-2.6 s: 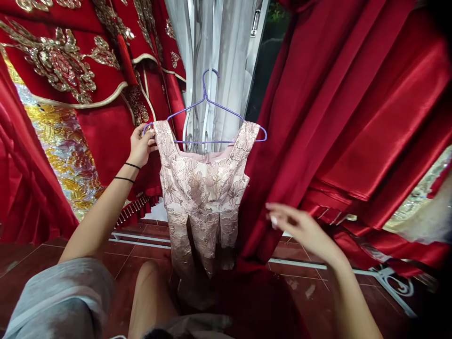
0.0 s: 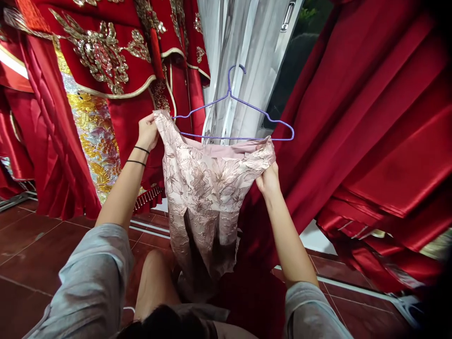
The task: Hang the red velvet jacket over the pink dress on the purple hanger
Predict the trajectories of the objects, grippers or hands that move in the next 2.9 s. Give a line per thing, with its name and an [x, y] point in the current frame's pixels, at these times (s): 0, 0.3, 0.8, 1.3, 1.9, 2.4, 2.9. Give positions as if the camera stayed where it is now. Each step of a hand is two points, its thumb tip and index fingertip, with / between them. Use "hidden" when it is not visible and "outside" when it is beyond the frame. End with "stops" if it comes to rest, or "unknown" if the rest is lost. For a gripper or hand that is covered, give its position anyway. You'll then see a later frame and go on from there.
pink floral dress: [208, 202] [218, 209] [222, 202] stops
red velvet jacket: [251, 299] [251, 299] [251, 299] [251, 299] [251, 278] [251, 267] [222, 208]
left hand: [169, 118]/[166, 116] [189, 120]/[186, 123] [181, 116]/[180, 112] [183, 112]/[182, 115] [176, 165]/[178, 153] [219, 221]/[230, 205] [206, 187]/[216, 179]
right hand: [261, 153]/[262, 147] [278, 150]/[278, 147] [278, 120]/[279, 122] [277, 125]/[277, 129] unknown

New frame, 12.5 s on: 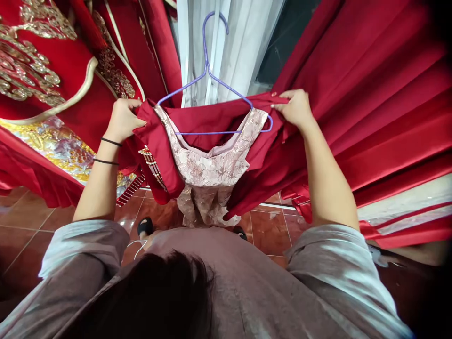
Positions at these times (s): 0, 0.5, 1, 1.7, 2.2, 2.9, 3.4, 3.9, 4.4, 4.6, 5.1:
red velvet jacket: [201, 127] [205, 124] [203, 129] [208, 139] [209, 145] [211, 139] [208, 140] [208, 144] [208, 141] [207, 141] [209, 144]
left hand: [149, 119]/[143, 120] [153, 118]/[138, 122] [149, 137]/[149, 130] [197, 158]/[201, 157] [177, 113]/[173, 98] [156, 107]/[150, 110] [192, 112]/[180, 128] [153, 144]/[149, 140] [162, 151]/[145, 146] [186, 157]/[163, 149] [161, 152]/[176, 151]
right hand: [270, 110]/[270, 111] [247, 137]/[249, 131] [226, 145]/[238, 135] [201, 159]/[202, 160] [246, 115]/[249, 108] [240, 128]/[249, 125] [212, 126]/[229, 103] [264, 142]/[259, 143] [244, 155]/[253, 149] [217, 166]/[228, 156] [174, 169]/[181, 153]

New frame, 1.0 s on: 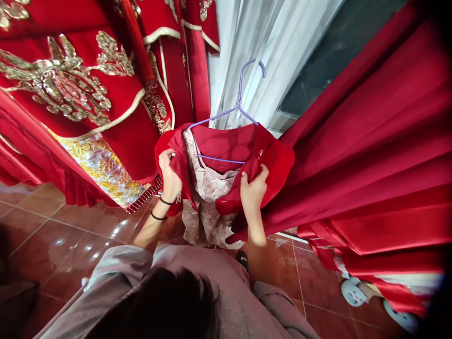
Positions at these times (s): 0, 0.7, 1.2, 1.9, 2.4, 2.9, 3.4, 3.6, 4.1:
red velvet jacket: [225, 155] [227, 164] [228, 170] [231, 165] [229, 168] [226, 169] [226, 166] [225, 164] [226, 168]
left hand: [172, 157]/[173, 149] [214, 181]/[218, 181] [202, 137]/[200, 122] [184, 132]/[178, 132] [218, 140]/[204, 153] [173, 162]/[169, 156] [180, 169]/[165, 161] [202, 178]/[182, 167] [180, 170]/[192, 169]
right hand: [245, 173]/[258, 164] [217, 183]/[217, 183] [270, 147]/[272, 140] [262, 160]/[272, 157] [234, 155]/[254, 135] [285, 176]/[278, 174] [263, 186]/[272, 181] [231, 190]/[243, 182] [189, 188]/[198, 173]

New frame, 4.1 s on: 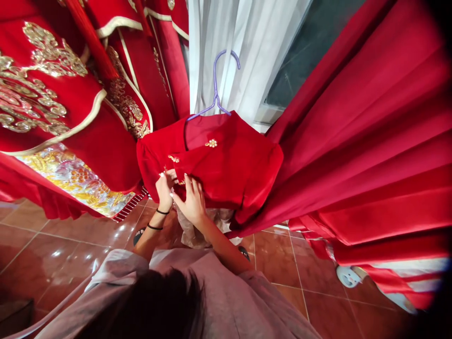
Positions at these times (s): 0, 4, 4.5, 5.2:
pink floral dress: [201, 231] [201, 231] [208, 184] [195, 198]
red velvet jacket: [212, 168] hidden [215, 236] [81, 262]
purple hanger: [216, 102] [215, 125] [216, 123] [216, 127]
left hand: [162, 174]/[178, 171] [129, 130]/[151, 130] [169, 136]/[168, 135] [166, 139]/[168, 138]

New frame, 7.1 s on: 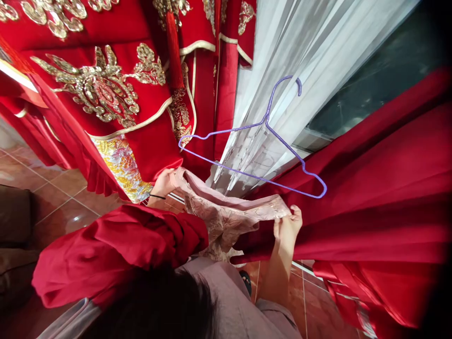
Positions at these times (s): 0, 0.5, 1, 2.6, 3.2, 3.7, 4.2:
pink floral dress: [226, 218] [221, 205] [236, 210] [246, 204] stops
red velvet jacket: [120, 250] [120, 250] [120, 250] [237, 178] [253, 213] [191, 208] [183, 208]
right hand: [274, 209]/[282, 202] [276, 197]/[271, 190] unknown

